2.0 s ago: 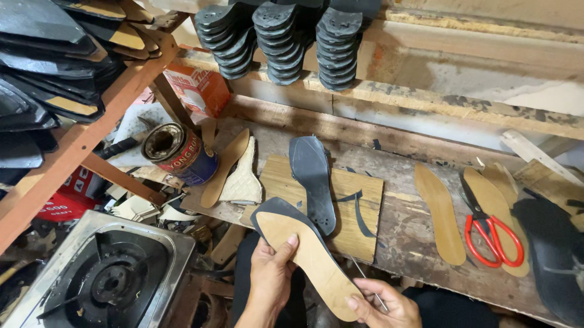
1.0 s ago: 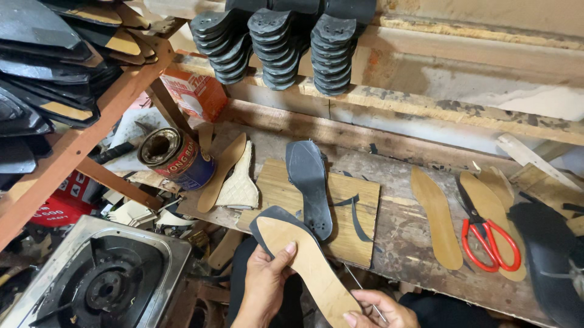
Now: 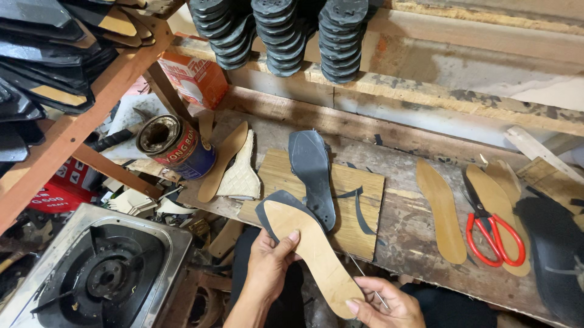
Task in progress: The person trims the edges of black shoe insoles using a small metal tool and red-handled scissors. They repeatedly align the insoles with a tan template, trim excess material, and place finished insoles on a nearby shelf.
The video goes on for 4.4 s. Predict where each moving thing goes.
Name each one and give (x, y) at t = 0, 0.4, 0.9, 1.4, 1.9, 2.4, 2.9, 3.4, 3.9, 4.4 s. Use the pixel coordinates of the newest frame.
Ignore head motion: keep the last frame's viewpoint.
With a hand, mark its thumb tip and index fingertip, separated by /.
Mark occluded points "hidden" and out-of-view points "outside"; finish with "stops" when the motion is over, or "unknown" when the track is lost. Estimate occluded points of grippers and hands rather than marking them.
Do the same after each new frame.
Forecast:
tan insole template: (316, 251) (316, 251) (317, 250) (317, 250) (319, 251) (320, 255) (340, 275) (348, 291) (345, 288) (344, 289)
black shoe insole: (303, 214) (303, 213) (305, 211) (305, 210) (308, 210) (310, 211) (351, 241) (364, 250) (362, 262) (360, 261)
thin metal tool: (368, 280) (368, 279) (366, 278) (367, 280) (365, 283) (363, 286) (364, 265) (341, 277) (366, 240) (370, 240)
left hand: (295, 233)/(294, 219) (295, 232)/(294, 220) (295, 230)/(296, 219) (297, 229)/(297, 218) (300, 232)/(300, 221) (304, 235)/(302, 223) (335, 263)/(338, 256) (348, 281)/(352, 267) (344, 277)/(350, 268) (341, 275)/(347, 263)
right hand: (354, 305)/(355, 282) (353, 305)/(356, 281) (353, 306)/(355, 281) (353, 307)/(355, 282) (351, 309)/(354, 283) (350, 314)/(353, 288) (374, 278)/(367, 263) (345, 282)/(343, 275) (372, 246)/(368, 235) (379, 248)/(377, 237)

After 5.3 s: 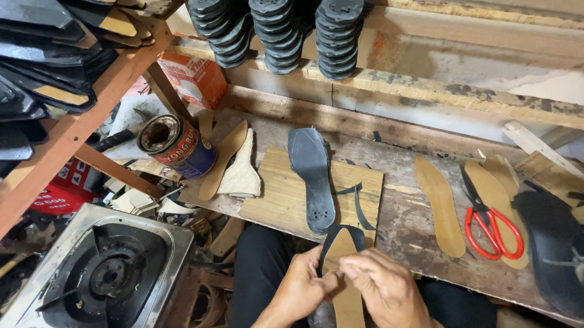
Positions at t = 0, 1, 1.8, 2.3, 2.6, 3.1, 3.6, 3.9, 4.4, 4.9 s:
tan insole template: (346, 290) (330, 272) (356, 235) (392, 209) (395, 216) stops
black shoe insole: (360, 246) (339, 240) (323, 252) (324, 250) (325, 250) (323, 254) (327, 262) (322, 269) (301, 264) (313, 252)
thin metal tool: (339, 263) hidden (382, 258) (406, 239) (390, 249) (393, 254) (398, 257) hidden hidden hidden
left hand: (341, 273)/(348, 257) (323, 257)/(327, 244) (293, 225)/(310, 225) (291, 223)/(309, 222) (293, 224)/(312, 222) (296, 229)/(313, 229) (306, 239)/(319, 242) (303, 247)/(314, 249) (285, 241)/(296, 234) (298, 232)/(305, 230)
right hand: (349, 269)/(345, 259) (372, 282)/(368, 277) (361, 290)/(371, 251) (386, 256)/(400, 226) (375, 271)/(384, 242) (390, 264)/(388, 247) (396, 266)/(393, 251) (394, 269)/(389, 260) (404, 243)/(413, 224) (479, 237)/(492, 217)

